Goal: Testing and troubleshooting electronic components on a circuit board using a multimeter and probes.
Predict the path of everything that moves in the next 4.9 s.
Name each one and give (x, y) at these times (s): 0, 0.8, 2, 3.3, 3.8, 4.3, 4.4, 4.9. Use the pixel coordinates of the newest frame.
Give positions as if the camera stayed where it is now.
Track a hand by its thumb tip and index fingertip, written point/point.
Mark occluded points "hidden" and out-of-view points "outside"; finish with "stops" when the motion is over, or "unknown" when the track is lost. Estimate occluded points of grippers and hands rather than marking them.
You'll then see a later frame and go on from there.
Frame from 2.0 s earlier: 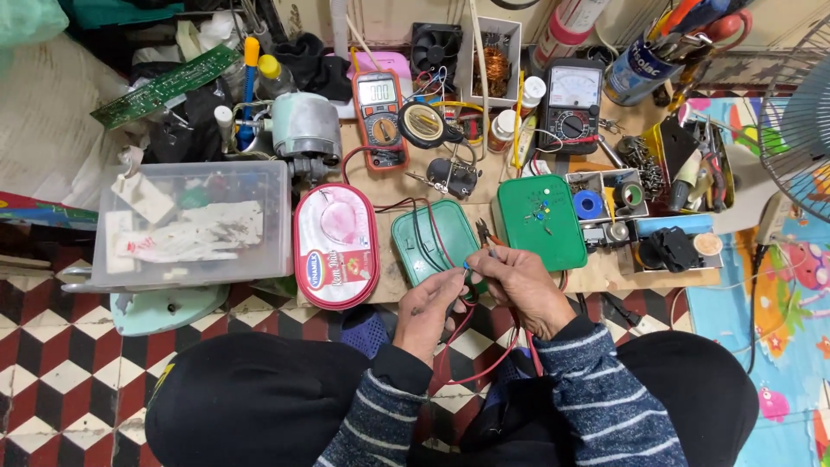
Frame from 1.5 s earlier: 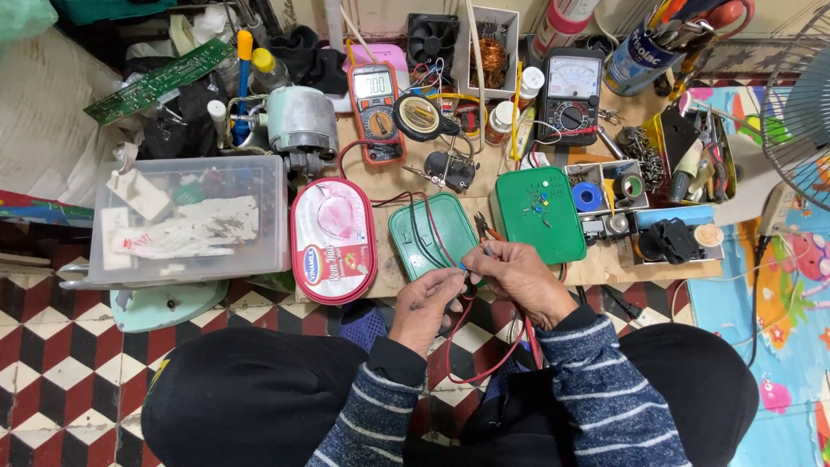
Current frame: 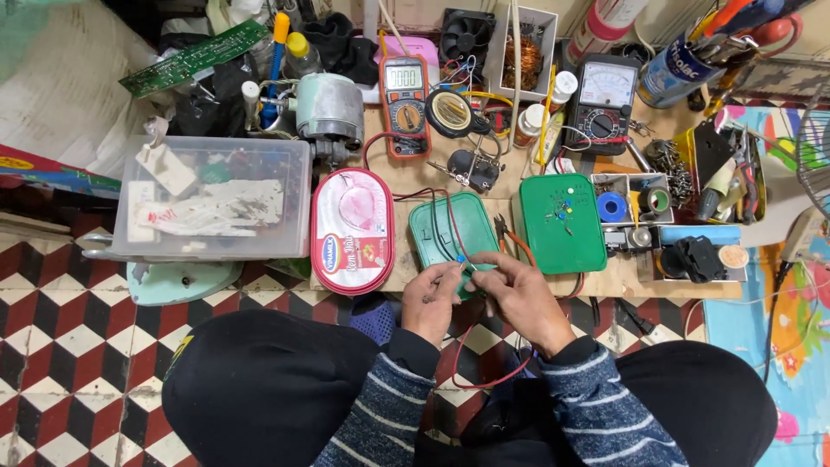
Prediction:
helping-hands magnifier stand: (462, 135) (462, 135) (462, 135) (462, 135) (462, 135) (501, 73) (510, 70) (484, 175)
red multimeter probe: (498, 288) (496, 286) (471, 264) (476, 270) (511, 138) (542, 97) (555, 103) (536, 198)
black multimeter probe: (440, 280) (440, 281) (423, 275) (416, 264) (397, 223) (398, 218) (394, 220) (392, 233)
small blue capacitor: (462, 259) (463, 262) (439, 248) (435, 239) (430, 201) (425, 194) (422, 195) (425, 205)
left hand: (454, 268)/(458, 263) (453, 272)/(457, 266) (432, 253)/(439, 252) (438, 245)/(443, 242) (421, 198)/(423, 199) (429, 195)/(425, 189) (423, 197)/(423, 191) (427, 214)/(428, 204)
right hand: (477, 277)/(469, 261) (479, 277)/(466, 263) (455, 255)/(447, 248) (454, 257)/(438, 254) (479, 137)/(484, 102) (500, 95)/(513, 111) (520, 86)/(540, 122) (490, 188)/(490, 189)

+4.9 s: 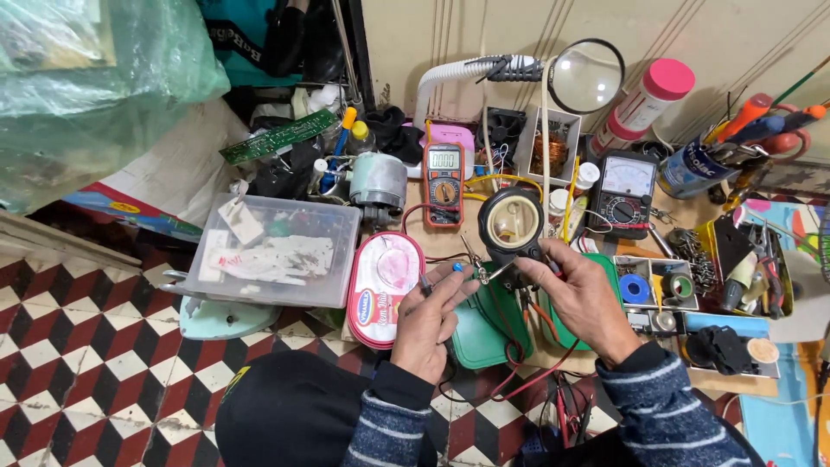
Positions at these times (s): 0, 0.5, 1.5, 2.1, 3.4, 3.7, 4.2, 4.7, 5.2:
helping-hands magnifier stand: (511, 246) (502, 233) (496, 237) (480, 244) (481, 233) (480, 231) (475, 234) (477, 225) (484, 204)
red multimeter probe: (555, 270) (538, 262) (531, 261) (516, 262) (513, 258) (513, 256) (506, 257) (507, 253) (515, 240)
black multimeter probe: (427, 289) (449, 272) (457, 265) (435, 254) (438, 240) hidden hidden hidden hidden
small blue capacitor: (458, 267) (489, 255) (494, 253) hidden hidden hidden hidden hidden hidden
left hand: (459, 275)/(460, 266) (487, 262)/(484, 258) (495, 263)/(493, 255) (463, 254)/(459, 246) (463, 238)/(450, 242) (471, 240)/(463, 234) (465, 230)/(456, 224) (468, 229)/(457, 222) (477, 197)/(464, 189)
right hand: (516, 258)/(515, 259) (504, 252)/(504, 253) (500, 259)/(504, 260) (486, 261)/(487, 256) (485, 253)/(496, 255) (486, 251)/(492, 251) (478, 254)/(484, 252) (476, 250)/(485, 249) (481, 229)/(489, 234)

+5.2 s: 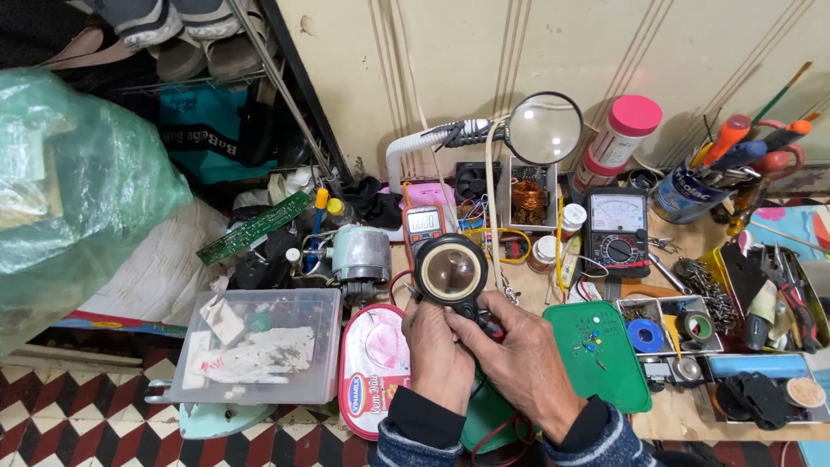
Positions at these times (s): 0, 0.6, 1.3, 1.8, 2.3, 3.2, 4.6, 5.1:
helping-hands magnifier stand: (456, 287) (467, 283) (476, 262) (475, 299) (475, 319) stops
red multimeter probe: (492, 327) (500, 325) (511, 282) hidden hidden (615, 328) (646, 337) (643, 343)
black multimeter probe: hidden hidden (396, 362) (437, 411) (430, 404) outside (480, 459) (486, 459)
small blue capacitor: hidden hidden (418, 320) (463, 394) stops
left hand: (449, 278)/(436, 269) (459, 285)/(445, 281) (419, 323)/(417, 322) (465, 397)/(462, 388) (441, 383)/(445, 379) (460, 426)/(486, 418) (480, 420)/(489, 406) (485, 426)/(498, 413)
right hand: (453, 320)/(463, 322) (462, 317)/(478, 326) (483, 280)/(491, 267) (501, 293)/(485, 273) (638, 284)/(635, 277) (596, 329)/(601, 336) (615, 336)/(619, 333) (614, 347)/(614, 343)

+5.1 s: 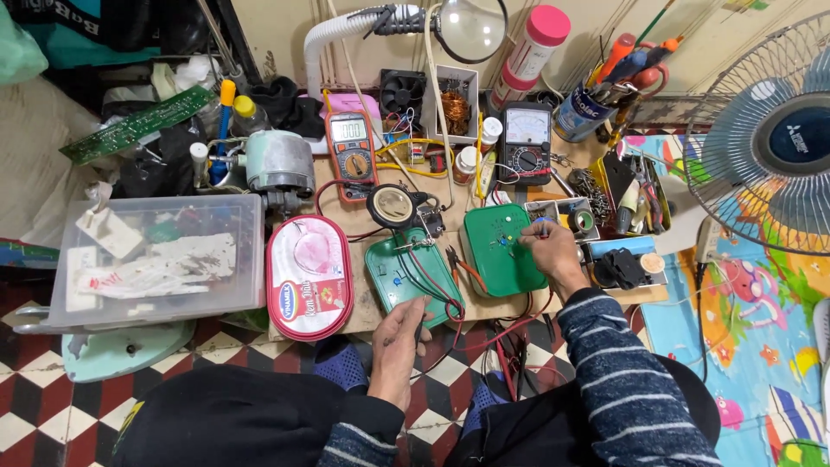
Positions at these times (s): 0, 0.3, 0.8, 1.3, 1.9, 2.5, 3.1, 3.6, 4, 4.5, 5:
red multimeter probe: (543, 233) (538, 240) (531, 246) (545, 242) (539, 243) (520, 261) (464, 281) (465, 283) (462, 284) (456, 288) (456, 289)
black multimeter probe: (419, 333) (419, 338) (422, 340) (424, 338) (426, 339) (421, 313) (385, 305) (380, 304) stops
left hand: (418, 304)/(427, 297) (417, 305)/(428, 300) (422, 309)/(432, 303) (423, 307)/(436, 304) (426, 307)/(438, 303) (439, 294)/(444, 288) (416, 286)/(416, 286) (415, 292)/(412, 292) (416, 289)/(412, 287) (412, 290)/(406, 282) (412, 289)/(406, 283)
right hand: (521, 240)/(521, 236) (523, 241)/(516, 239) (517, 247)/(519, 249) (529, 242)/(532, 242) (526, 244)/(528, 249) (501, 259)/(497, 267) (435, 290)/(434, 299) (428, 290)/(428, 294) (425, 288)/(426, 296) (419, 296)/(417, 298) (419, 298)/(417, 296)

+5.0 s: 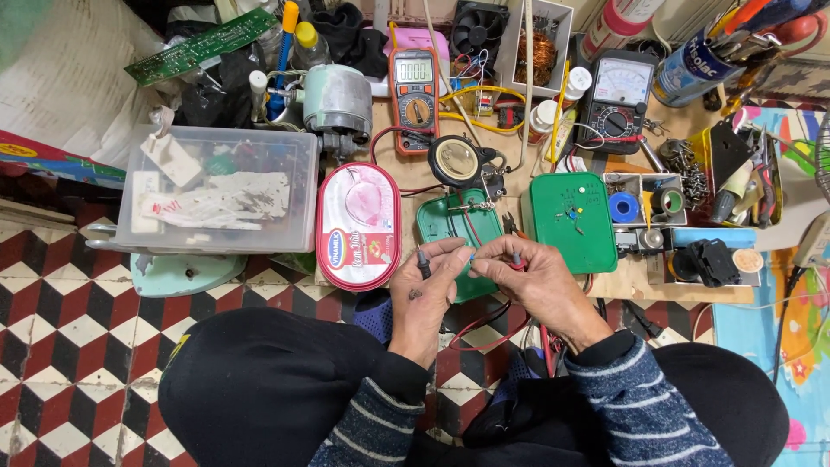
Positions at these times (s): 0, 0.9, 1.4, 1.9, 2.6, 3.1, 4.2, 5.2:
red multimeter probe: (516, 259) (526, 253) (528, 250) (524, 251) (517, 256) (520, 257) (507, 276) (489, 294)
black multimeter probe: (424, 266) (436, 305) (455, 296) (459, 297) (459, 301) (460, 305) (447, 304) (449, 304)
left hand: (466, 253)/(459, 245) (440, 240)/(450, 241) (462, 261)/(466, 257) (468, 267)/(472, 262) (467, 272)/(474, 267) (471, 273)/(477, 270) (452, 268)/(457, 264) (458, 268)/(462, 267)
right hand: (473, 263)/(471, 261) (487, 252)/(487, 261) (487, 243)/(484, 248) (490, 256)/(488, 260) (484, 256)/(480, 258) (489, 262)/(483, 267) (498, 247)/(483, 238) (466, 270)/(462, 257)

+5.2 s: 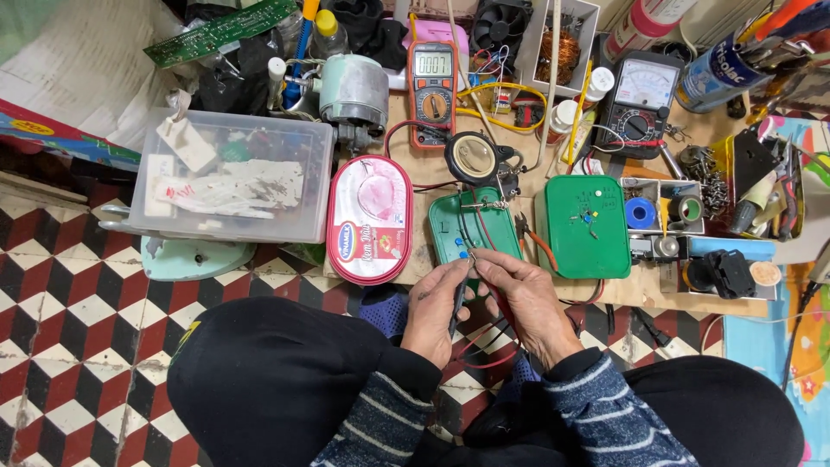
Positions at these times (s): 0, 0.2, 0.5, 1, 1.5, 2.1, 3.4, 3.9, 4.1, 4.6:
black multimeter probe: (458, 301) (460, 300) (463, 297) (468, 287) (464, 292) stops

